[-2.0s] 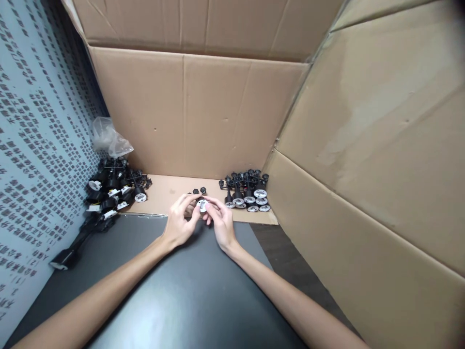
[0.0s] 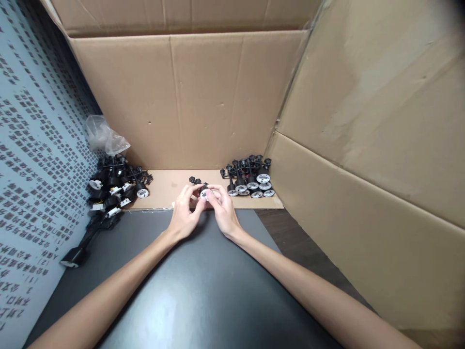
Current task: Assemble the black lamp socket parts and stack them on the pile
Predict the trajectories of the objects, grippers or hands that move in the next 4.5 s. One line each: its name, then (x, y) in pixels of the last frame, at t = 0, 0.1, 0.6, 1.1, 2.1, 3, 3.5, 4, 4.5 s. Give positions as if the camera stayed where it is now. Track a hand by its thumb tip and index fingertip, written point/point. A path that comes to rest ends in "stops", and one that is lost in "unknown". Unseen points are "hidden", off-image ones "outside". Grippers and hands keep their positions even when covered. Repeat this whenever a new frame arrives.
right hand: (207, 192)/(207, 189) (208, 191)/(208, 186) (209, 191)/(209, 189) (207, 192)/(207, 188) (211, 190)/(207, 184) (205, 193)/(205, 189) (206, 191)/(200, 183) (205, 192)/(199, 185) (204, 193)/(200, 180)

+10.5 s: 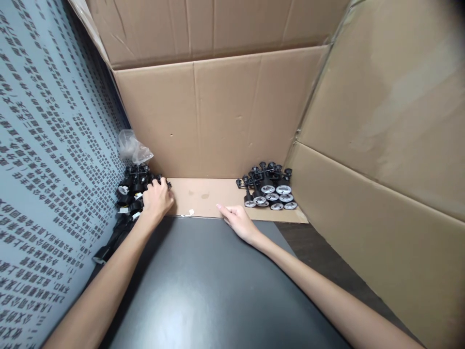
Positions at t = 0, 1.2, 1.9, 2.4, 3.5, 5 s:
black three-headed miniature lamp post with round base: (161, 192) (187, 177) (214, 194) (217, 195) stops
left hand: (169, 191)/(163, 184) (192, 182)/(185, 173) (210, 194)/(215, 192) (213, 202)/(218, 192) (217, 200)/(218, 197) (218, 201)/(217, 196)
right hand: (217, 204)/(232, 219) (215, 209)/(232, 217) (218, 207)/(223, 204) (218, 204)/(222, 207) (219, 204)/(222, 205) (218, 208)/(221, 209)

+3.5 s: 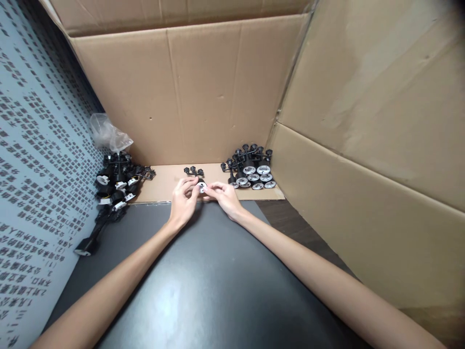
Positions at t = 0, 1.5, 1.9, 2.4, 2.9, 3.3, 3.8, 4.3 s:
right hand: (203, 188)/(206, 190) (202, 192)/(205, 193) (204, 188)/(206, 190) (204, 186)/(206, 190) (204, 185)/(207, 188) (203, 185)/(203, 181) (203, 186)/(203, 183) (203, 185)/(200, 180)

